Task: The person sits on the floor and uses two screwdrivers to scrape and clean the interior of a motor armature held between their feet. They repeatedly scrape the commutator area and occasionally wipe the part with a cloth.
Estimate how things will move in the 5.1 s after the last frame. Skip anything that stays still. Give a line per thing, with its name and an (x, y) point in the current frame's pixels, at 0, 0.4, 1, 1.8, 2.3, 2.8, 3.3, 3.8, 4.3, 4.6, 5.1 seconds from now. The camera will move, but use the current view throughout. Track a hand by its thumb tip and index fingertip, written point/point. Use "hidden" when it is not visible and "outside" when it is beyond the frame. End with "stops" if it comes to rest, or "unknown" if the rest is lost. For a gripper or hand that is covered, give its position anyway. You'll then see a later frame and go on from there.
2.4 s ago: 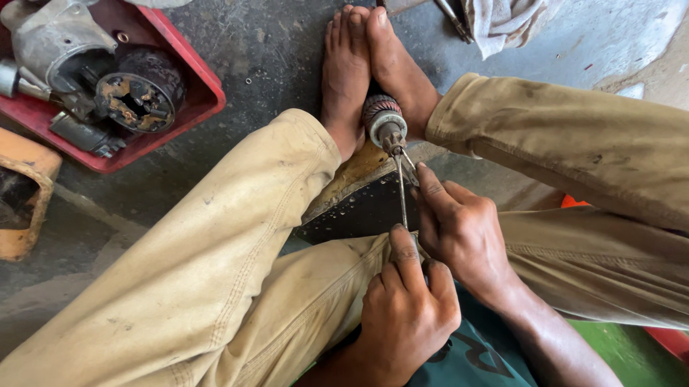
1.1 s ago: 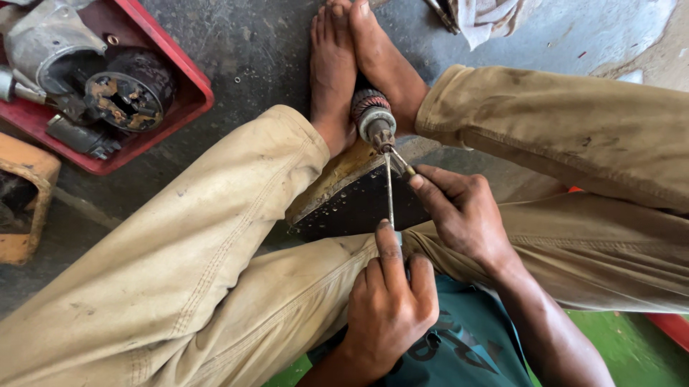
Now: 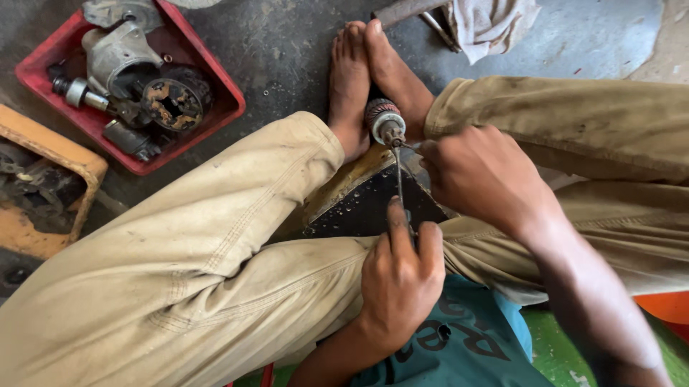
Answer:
green-handled screwdriver: (402, 202) (394, 198) (390, 188) (392, 193) (393, 196) (389, 204) (386, 213) (371, 219) (351, 190) (359, 189) (373, 229)
small yellow-handled screwdriver: (417, 149) (409, 148) (404, 145) (404, 153) (402, 152) (423, 154) (420, 166) (427, 145) (422, 147) (412, 143) (423, 131)
left hand: (423, 231)/(418, 234) (413, 227)/(409, 227) (412, 219)/(407, 223) (407, 216)/(406, 225) (405, 220)/(405, 231) (395, 228)/(401, 233) (420, 254)/(400, 230) (380, 239)/(375, 228) (353, 209)/(335, 196) (360, 207)/(340, 196) (358, 212)/(316, 164)
right hand: (436, 169)/(435, 166) (414, 162)/(414, 155) (409, 165)/(407, 146) (403, 163)/(404, 156) (406, 159)/(406, 157) (428, 165)/(428, 153) (424, 182)/(423, 165) (428, 161)/(417, 150) (426, 158)/(412, 150) (415, 153)/(399, 139) (395, 153)/(410, 110)

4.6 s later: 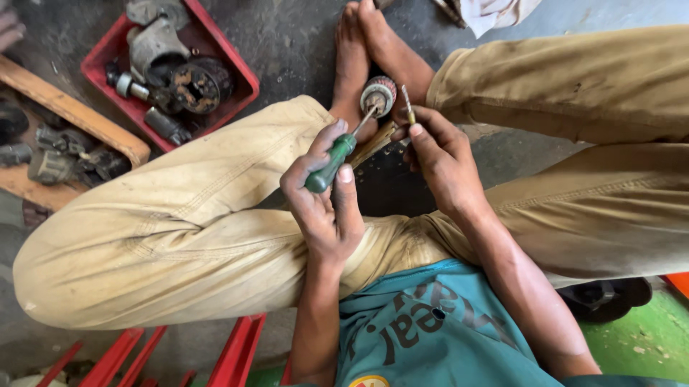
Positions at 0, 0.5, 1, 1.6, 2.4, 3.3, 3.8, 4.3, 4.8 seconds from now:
motor armature with pinion gear: (378, 97) (378, 97) (382, 88) (360, 76) (396, 36) (403, 262) (372, 277) (346, 258) (339, 110)
green-handled screwdriver: (341, 149) (353, 187) (221, 89) (351, 76) (390, 85) outside outside outside (317, 213)
small yellow-handled screwdriver: (411, 116) (425, 105) (397, 82) hidden hidden (432, 182) (419, 203) (410, 204) (400, 118)
left hand: (344, 169)/(321, 155) (333, 165)/(296, 122) (246, 60)/(230, 22) (390, 58)/(361, 53) (436, 63)/(401, 25) (472, 371)/outside outside (382, 377)/(303, 350) (361, 168)/(285, 134)
right hand: (414, 126)/(399, 114) (397, 129)/(412, 85) (358, 102)/(364, 62) (345, 98)/(356, 36) (392, 11)/outside (348, 234)/(327, 157) (328, 247)/(306, 171) (325, 243)/(292, 162) (322, 119)/(305, 43)

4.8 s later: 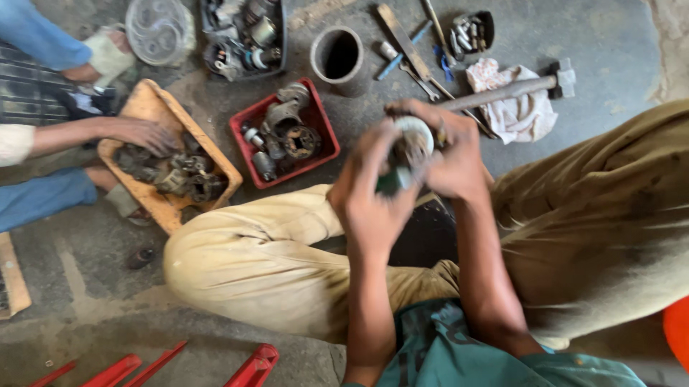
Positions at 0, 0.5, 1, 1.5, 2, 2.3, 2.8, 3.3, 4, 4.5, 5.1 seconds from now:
motor armature with pinion gear: (411, 140) (423, 126) (428, 140) (414, 141) (411, 131) (416, 122) (431, 137) (430, 155) (425, 165) stops
green-handled screwdriver: (392, 181) (406, 138) (417, 145) (406, 139) (406, 131) (414, 126) (430, 138) (368, 178) (380, 156) (385, 164) (396, 217)
small yellow-handled screwdriver: (445, 157) (443, 145) (441, 137) hidden hidden hidden hidden (449, 154) (444, 172) (442, 176) (437, 171)
left hand: (423, 158)/(389, 128) (426, 138)/(416, 115) (434, 146)/(425, 122) (418, 135)/(411, 112) (421, 126)/(399, 80) (421, 125)/(418, 99) (433, 138)/(426, 90) (397, 189)/(395, 171) (383, 169)/(387, 169) (382, 173)/(383, 190) (413, 86)/(428, 102)
right hand: (395, 152)/(398, 107) (404, 124)/(411, 99) (417, 140)/(424, 104) (408, 158)/(404, 110) (386, 128)/(390, 90) (372, 123)/(402, 59) (395, 124)/(404, 78) (420, 162)/(427, 143) (418, 178)/(424, 156) (414, 179)/(427, 155) (412, 171)/(424, 149)

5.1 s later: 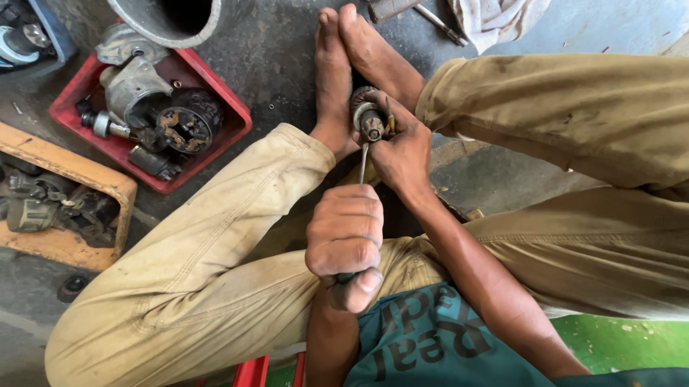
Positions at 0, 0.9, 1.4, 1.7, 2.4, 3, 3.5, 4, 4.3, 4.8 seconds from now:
green-handled screwdriver: (354, 215) (358, 213) (362, 201) (367, 199) (392, 202) (411, 209) (392, 208) (400, 211) (409, 211) (411, 211)
small yellow-handled screwdriver: (391, 123) (386, 127) (375, 125) (374, 123) (406, 117) (403, 127) (409, 128) (401, 128) (405, 123) (428, 161)
left hand: (328, 4)/(357, 13) (327, 23)/(353, 34) (330, 14)/(355, 25) (329, 15)/(354, 28) (356, 30)/outside (346, 35)/outside (322, 9)/(356, 10) (447, 234)/(415, 242) (460, 249)/(427, 252) (463, 262)/(437, 251)
right hand: (358, 131)/(366, 92) (354, 136)/(366, 98) (365, 139)/(369, 101) (377, 137)/(366, 94) (367, 130)/(369, 88) (367, 144)/(368, 102) (372, 142)/(373, 105) (369, 143)/(370, 101) (383, 140)/(375, 95) (425, 178)/(424, 147)

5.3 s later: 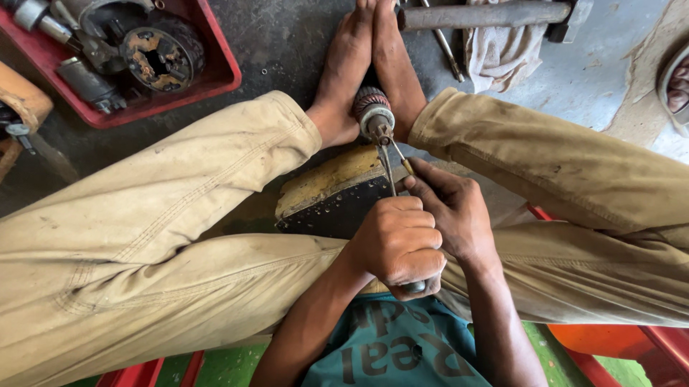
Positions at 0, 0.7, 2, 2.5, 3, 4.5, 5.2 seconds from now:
green-handled screwdriver: (398, 219) (402, 220) (404, 213) (409, 217) (412, 223) (388, 199) (383, 177)
small yellow-handled screwdriver: (407, 166) (410, 161) (411, 154) (417, 154) (416, 158) (407, 190) (396, 162)
left hand: (430, 284)/(419, 259) (440, 281)/(429, 269) (445, 273)/(424, 257) (448, 273)/(432, 259) (459, 286)/(437, 269) (414, 262)/(390, 205) (416, 247)/(381, 172)
right hand: (411, 182)/(414, 161) (410, 169)/(417, 168) (413, 161)/(417, 146) (423, 164)/(422, 155) (421, 176)/(419, 154) (411, 201)/(406, 169) (395, 183)/(400, 159)

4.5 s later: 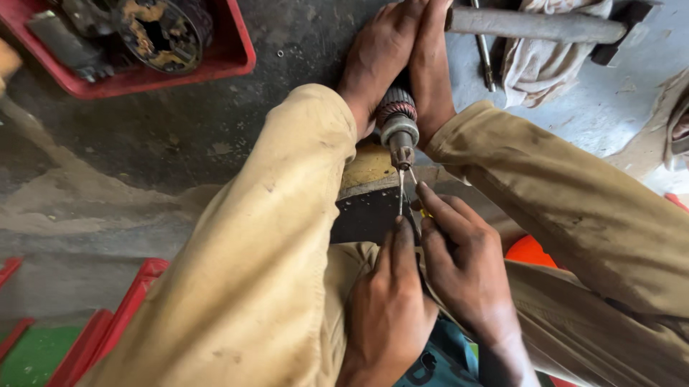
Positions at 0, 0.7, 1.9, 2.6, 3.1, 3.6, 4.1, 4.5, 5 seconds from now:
green-handled screwdriver: (401, 213) (403, 196) (407, 221) (412, 222) (413, 223) (415, 224) (416, 226) (418, 232) (409, 218)
small yellow-handled screwdriver: (423, 209) (418, 180) (420, 178) (429, 181) (429, 182) (430, 183) (432, 187) (484, 201) (454, 197)
left hand: (420, 280)/(403, 220) (428, 271)/(403, 193) (435, 270)/(433, 217) (435, 272)/(438, 240) (432, 273)/(436, 248) (436, 278)/(438, 254) (430, 279)/(434, 265) (439, 275)/(438, 262) (442, 278)/(432, 241)
right hand: (427, 221)/(425, 185) (415, 204)/(421, 176) (424, 204)/(427, 175) (435, 203)/(437, 175) (437, 204)/(438, 177) (437, 202)/(439, 177) (441, 201)/(442, 179) (481, 216)/(483, 186) (448, 209)/(451, 180)

